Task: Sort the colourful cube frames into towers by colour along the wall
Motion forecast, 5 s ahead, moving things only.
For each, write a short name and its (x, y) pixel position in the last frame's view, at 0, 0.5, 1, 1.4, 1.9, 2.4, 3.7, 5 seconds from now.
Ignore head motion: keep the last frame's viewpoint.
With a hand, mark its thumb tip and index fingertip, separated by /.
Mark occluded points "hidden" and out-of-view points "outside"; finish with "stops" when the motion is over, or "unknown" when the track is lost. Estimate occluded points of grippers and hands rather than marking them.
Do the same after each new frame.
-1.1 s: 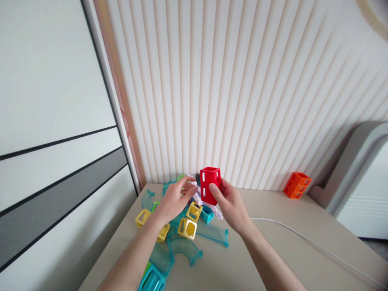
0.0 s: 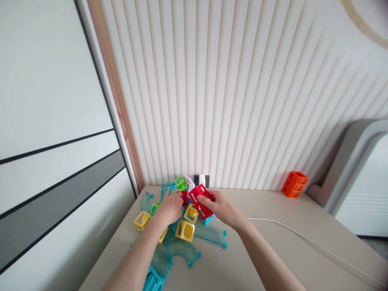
red two-cube frame stack: (201, 201) (201, 206) (200, 209) (200, 211) (200, 209) (201, 207) (218, 181) (231, 195)
single red cube frame: (184, 197) (185, 197) (184, 197) (183, 193) (183, 193) (180, 192) (199, 208) (214, 216)
left hand: (181, 205)/(184, 208) (179, 199)/(184, 203) (183, 202)/(184, 207) (182, 201)/(184, 204) (181, 192)/(180, 197) (176, 191)/(178, 188) (203, 207)/(204, 203) (217, 218)/(212, 193)
right hand: (197, 195)/(198, 202) (196, 197)/(197, 207) (195, 201)/(194, 210) (195, 202)/(194, 211) (195, 201)/(196, 211) (195, 199)/(196, 209) (226, 175)/(211, 176) (242, 194)/(226, 188)

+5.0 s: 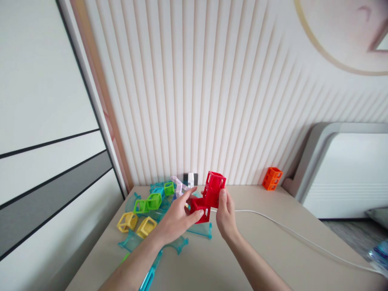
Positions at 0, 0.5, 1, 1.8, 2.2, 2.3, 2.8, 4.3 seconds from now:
red two-cube frame stack: (214, 189) (208, 216) (202, 215) (192, 209) (193, 210) (192, 209) (197, 216) (197, 231)
single red cube frame: (199, 209) (202, 242) (195, 241) (192, 235) (192, 236) (192, 236) (193, 242) hidden
left hand: (202, 210)/(199, 188) (203, 243)/(200, 212) (196, 230)/(193, 214) (191, 226)/(189, 211) (191, 225)/(190, 213) (191, 225)/(190, 213) (193, 230)/(192, 217) (189, 238)/(188, 222)
right hand: (223, 188)/(211, 183) (219, 213)/(211, 202) (209, 223)/(206, 205) (200, 230)/(194, 215) (199, 229)/(194, 217) (200, 229)/(194, 219) (205, 223)/(197, 215) (193, 248)/(196, 222)

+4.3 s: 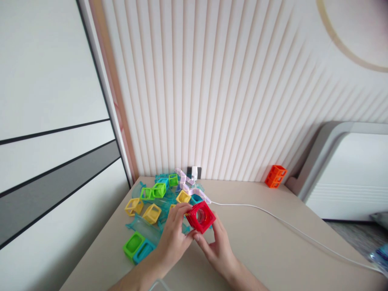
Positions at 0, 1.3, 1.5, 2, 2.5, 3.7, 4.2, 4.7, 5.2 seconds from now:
red two-cube frame stack: (201, 217) (293, 187) stops
yellow cube frame: (173, 208) (173, 208) (173, 208) (173, 208) (173, 208) (173, 208) (171, 204) (187, 221) (186, 226)
yellow cube frame: (183, 197) (183, 197) (183, 197) (183, 197) (183, 197) (187, 198) (193, 197) (210, 205) (205, 211)
left hand: (192, 225)/(192, 210) (202, 241)/(209, 249) (203, 242)/(210, 250) (191, 222)/(196, 224) (170, 210)/(176, 199) (164, 213)/(175, 195) (165, 208)/(172, 192) (189, 223)/(188, 218) (186, 231)/(190, 223)
right hand: (196, 234)/(199, 211) (287, 192)/(293, 192) (287, 194)/(294, 193) (252, 198)/(251, 189) (182, 222)/(178, 211) (190, 206)/(188, 205) (200, 201)/(196, 203) (217, 205)/(212, 207) (214, 213)/(209, 207)

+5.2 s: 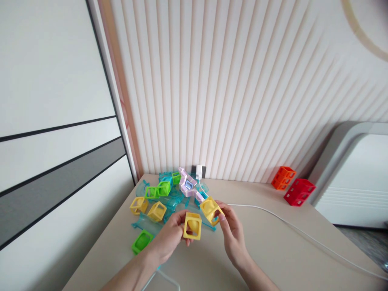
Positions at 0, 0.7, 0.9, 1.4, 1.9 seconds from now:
yellow cube frame: (212, 211) (205, 223) (204, 221) (210, 213) (211, 218)
right hand: (221, 213)/(215, 208) (214, 219)/(205, 212) (210, 221)/(204, 209) (217, 214)/(212, 203) (203, 229)/(212, 203)

